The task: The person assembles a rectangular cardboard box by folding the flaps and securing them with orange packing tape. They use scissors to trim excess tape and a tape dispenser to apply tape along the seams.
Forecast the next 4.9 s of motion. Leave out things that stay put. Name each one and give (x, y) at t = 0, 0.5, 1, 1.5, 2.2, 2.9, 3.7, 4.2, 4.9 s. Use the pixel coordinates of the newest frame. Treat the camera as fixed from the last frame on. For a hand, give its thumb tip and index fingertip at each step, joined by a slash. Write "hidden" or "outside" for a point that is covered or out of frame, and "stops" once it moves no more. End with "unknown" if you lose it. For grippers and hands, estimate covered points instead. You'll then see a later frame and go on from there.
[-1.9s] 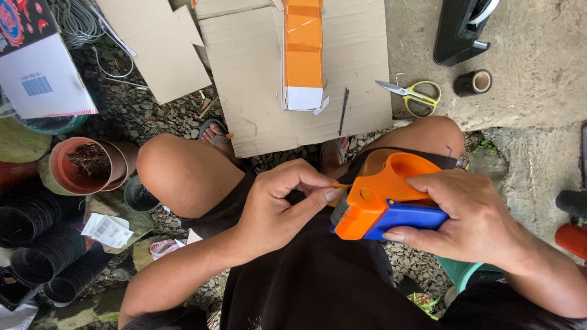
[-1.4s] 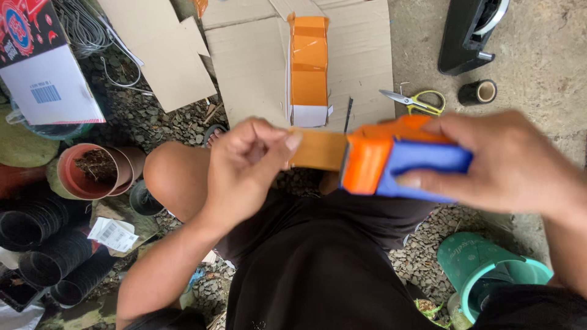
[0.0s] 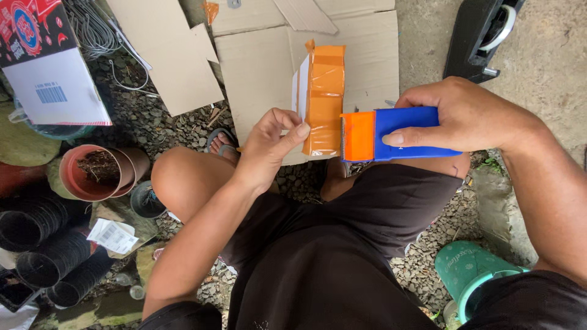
orange and blue tape dispenser: (390, 134) (393, 133) (389, 137) (391, 154) (384, 151) hidden (371, 51) stops
taped cardboard box: (320, 101) (320, 101) (325, 102) (333, 104) (337, 119) (333, 100) (294, 218) (304, 255) (325, 267)
left hand: (305, 128)/(296, 128) (312, 132)/(300, 101) (354, 106)/(346, 104) (342, 122)/(333, 126) (332, 149)/(327, 138) (340, 157)/(326, 149) (252, 241)/(286, 140) (301, 245)/(295, 150) (289, 192)/(294, 187)
right hand: (388, 145)/(399, 126) (391, 143)/(393, 125) (388, 147)/(386, 107) (399, 160)/(395, 127) (396, 152)/(415, 133) unknown

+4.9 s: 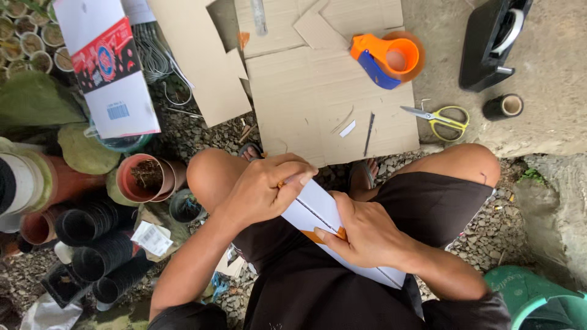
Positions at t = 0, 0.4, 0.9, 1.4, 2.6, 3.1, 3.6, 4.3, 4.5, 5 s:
orange and blue tape dispenser: (389, 60) (389, 60) (389, 60) (389, 60) (389, 60) (386, 63) (394, 82) (362, 188) (350, 189) (340, 158)
taped cardboard box: (332, 229) (332, 228) (332, 184) (335, 206) (336, 146) (267, 94) (284, 117) stops
left hand: (305, 177)/(310, 175) (309, 188)/(304, 169) (307, 217)/(222, 119) (295, 150)/(300, 128) (321, 159)/(303, 128) (277, 107)/(282, 92) (305, 129)/(307, 120) (341, 160)/(342, 143) (335, 154)/(334, 149) (323, 83)/(317, 84)
right hand: (321, 232)/(331, 196) (317, 226)/(329, 197) (355, 209)/(355, 173) (351, 221)/(358, 192) (399, 108)/(389, 91) (367, 75)/(394, 45) (383, 76)/(401, 62) (347, 208)/(375, 183) (342, 208)/(370, 185) (330, 175)/(358, 163)

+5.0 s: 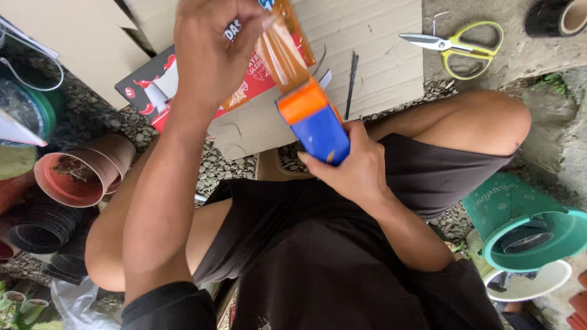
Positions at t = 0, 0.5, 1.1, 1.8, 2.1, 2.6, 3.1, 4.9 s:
orange and blue tape dispenser: (314, 119) (306, 92) (304, 96) (300, 95) (301, 91) (304, 87) (305, 80) (309, 77)
taped cardboard box: (220, 73) (220, 73) (220, 73) (220, 73) (220, 73) (220, 73) (220, 64) (192, 37)
left hand: (264, 15)/(254, 20) outside outside outside outside outside outside (254, 51)/outside
right hand: (303, 155)/(339, 129) (293, 122)/(330, 105) (291, 122)/(330, 106) (289, 124)/(326, 110) (290, 122)/(328, 108) (290, 118)/(328, 108) (286, 112)/(327, 104) (287, 103)/(323, 49)

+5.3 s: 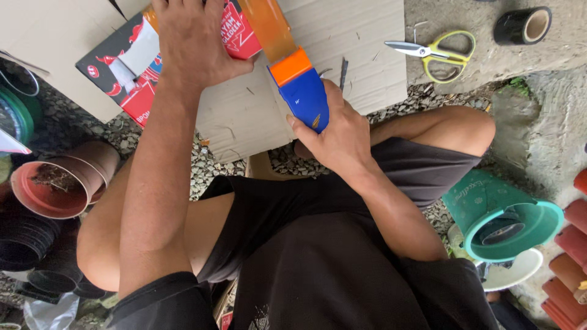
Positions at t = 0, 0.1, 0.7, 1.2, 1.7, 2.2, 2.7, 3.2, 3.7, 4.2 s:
orange and blue tape dispenser: (300, 90) (300, 90) (302, 88) (300, 83) (311, 88) (307, 77) (304, 80) (311, 103) (317, 108) (319, 113)
taped cardboard box: (183, 50) (183, 49) (183, 47) (183, 45) (199, 60) (205, 81) (192, 79) (195, 80) (197, 85) (197, 94)
left hand: (242, 57)/outside (241, 59)/outside (238, 60)/outside (242, 61)/outside (265, 79)/outside (261, 75)/outside (266, 56)/outside (265, 54)/outside (266, 61)/(246, 2) (267, 62)/outside
right hand: (291, 118)/(319, 79) (291, 118)/(317, 80) (288, 114)/(319, 73) (286, 107)/(316, 74) (294, 115)/(325, 72) (297, 109)/(326, 67) (295, 116)/(325, 68) (302, 135)/(335, 89) (312, 142)/(349, 93) (317, 154)/(355, 96)

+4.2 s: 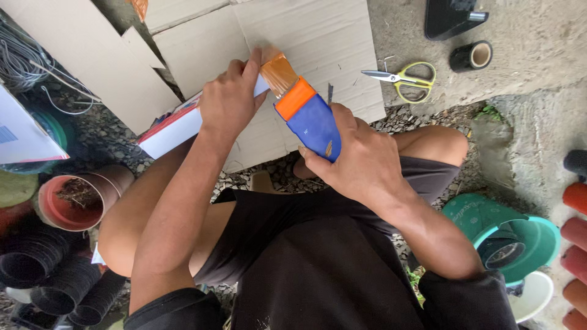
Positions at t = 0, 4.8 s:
orange and blue tape dispenser: (308, 117) (290, 86)
taped cardboard box: (213, 108) (190, 64)
left hand: (269, 89)/(258, 38) (255, 77)/outside
right hand: (308, 151)/(336, 104) (282, 107)/(309, 89)

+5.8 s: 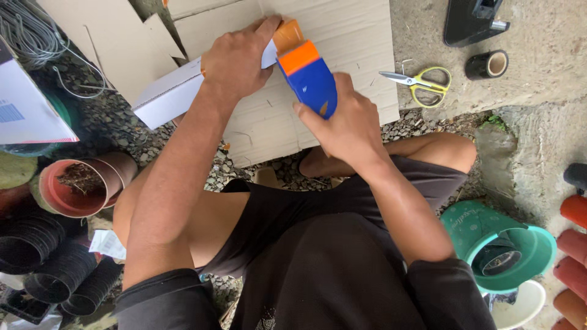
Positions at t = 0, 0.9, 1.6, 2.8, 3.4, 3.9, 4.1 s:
orange and blue tape dispenser: (308, 79) (312, 94) (369, 28) outside stops
taped cardboard box: (216, 75) (211, 74) (207, 60) (304, 196) (294, 196) (289, 192) (284, 195)
left hand: (268, 68)/(279, 10) (267, 68)/(278, 19) (267, 54)/(275, 4) (283, 155)/(275, 124) (288, 140)/(275, 125) (264, 124)/(268, 122) (241, 127)/(262, 118)
right hand: (300, 105)/(329, 83) (305, 115)/(330, 98) (348, 54)/(394, 8) (326, 143)/(322, 117) (293, 144)/(308, 123) (300, 123)/(291, 110) (294, 120)/(286, 109)

